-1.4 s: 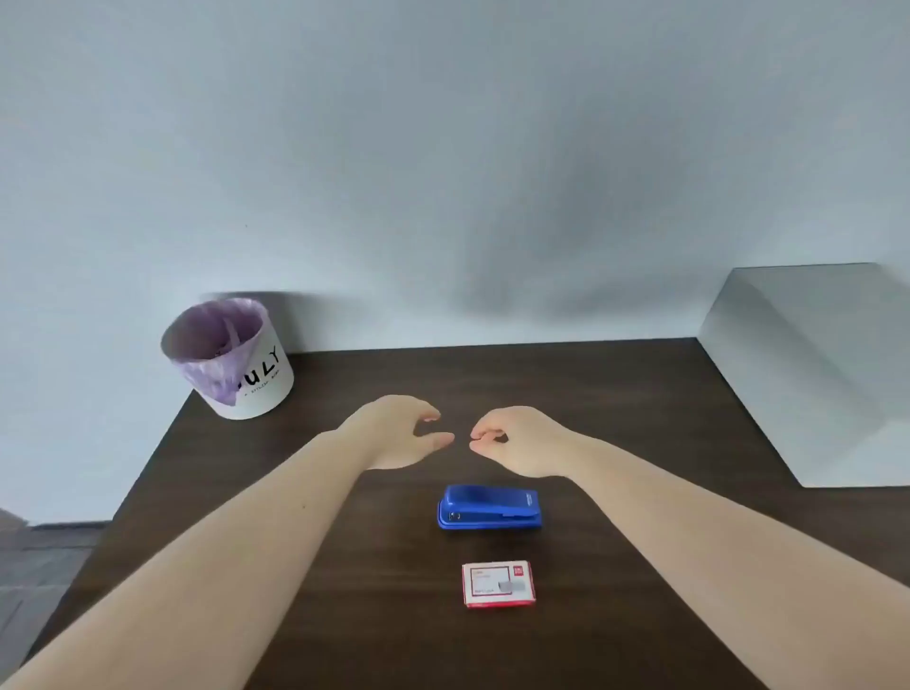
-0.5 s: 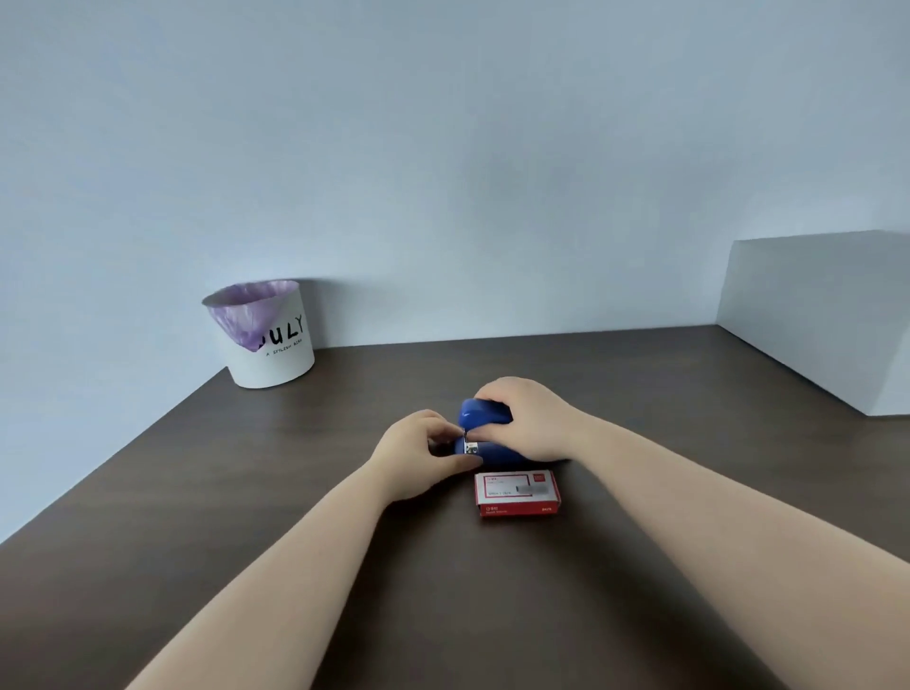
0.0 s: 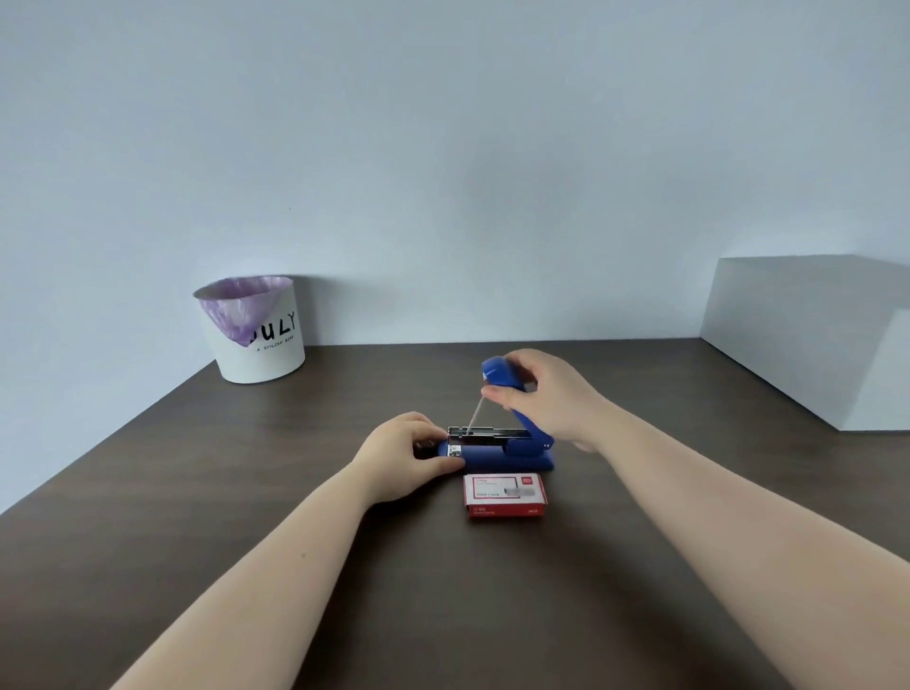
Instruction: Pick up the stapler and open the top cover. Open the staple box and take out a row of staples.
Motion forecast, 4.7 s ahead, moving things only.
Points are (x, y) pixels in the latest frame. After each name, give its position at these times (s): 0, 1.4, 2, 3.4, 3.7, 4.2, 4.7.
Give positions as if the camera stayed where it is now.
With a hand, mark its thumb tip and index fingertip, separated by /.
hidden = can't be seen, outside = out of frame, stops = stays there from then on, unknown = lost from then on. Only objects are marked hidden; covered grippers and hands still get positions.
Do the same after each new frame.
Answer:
blue stapler: (505, 438) (531, 445) stops
red and white staple box: (505, 494) (505, 494) (511, 490) (501, 470) (498, 476) (496, 478) (504, 484)
silver row of staples: hidden hidden hidden hidden (546, 472) (555, 446) (537, 460)
left hand: (462, 460)/(452, 442) (477, 444)/(459, 442) (513, 519)/(508, 477) (498, 492)/(493, 454) (491, 496)/(491, 461) (490, 500)/(483, 469) (503, 507)/(496, 472)
right hand: (483, 389)/(489, 374) (587, 425)/(587, 401) (539, 512)/(531, 486) (549, 482)/(536, 477) (558, 472)/(555, 478) (573, 449)/(567, 455) (551, 466)/(546, 464)

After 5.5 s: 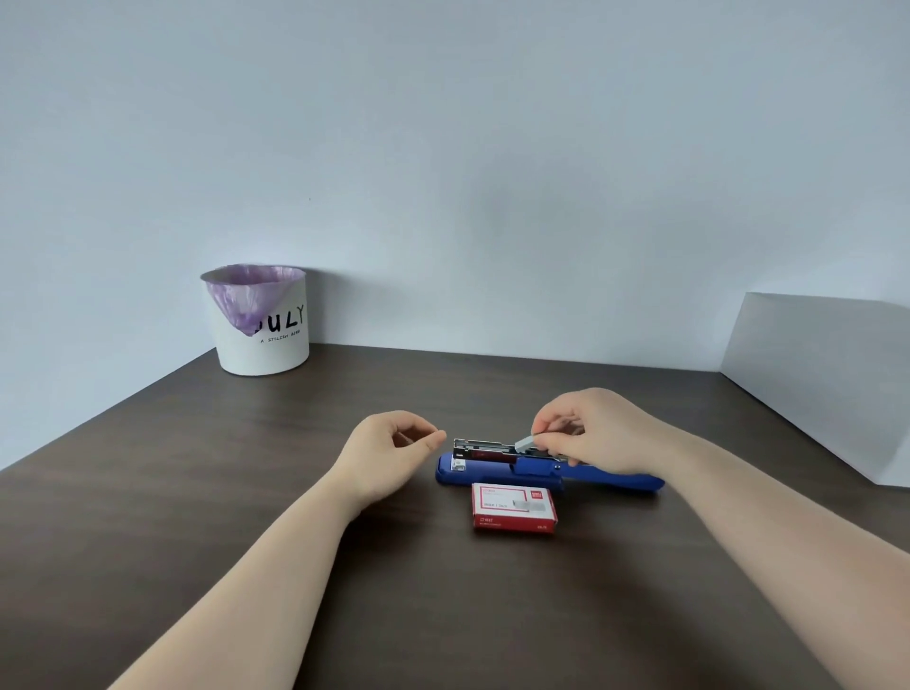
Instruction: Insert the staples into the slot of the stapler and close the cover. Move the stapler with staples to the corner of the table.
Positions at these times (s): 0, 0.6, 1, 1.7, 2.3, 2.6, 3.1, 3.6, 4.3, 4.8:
blue stapler: (540, 468) (534, 468) (531, 469) (504, 467) (521, 466) (532, 464) (518, 456) (502, 455) (593, 437) (702, 397)
left hand: (441, 433)/(443, 439) (453, 456)/(458, 446) (457, 461)/(459, 451) (452, 477)/(460, 452) (444, 481)/(452, 455) (457, 482)/(461, 459) (461, 483)/(461, 460) (455, 483)/(458, 458) (475, 413)/(469, 426) (660, 389)/(650, 396)
right hand: (537, 439)/(535, 442) (534, 442)/(528, 445) (527, 446)/(520, 445) (514, 441)/(504, 458) (559, 482)/(559, 461) (584, 471)/(598, 452) (507, 426)/(492, 377) (544, 462)/(532, 437) (631, 451)/(635, 446) (730, 413)/(740, 418)

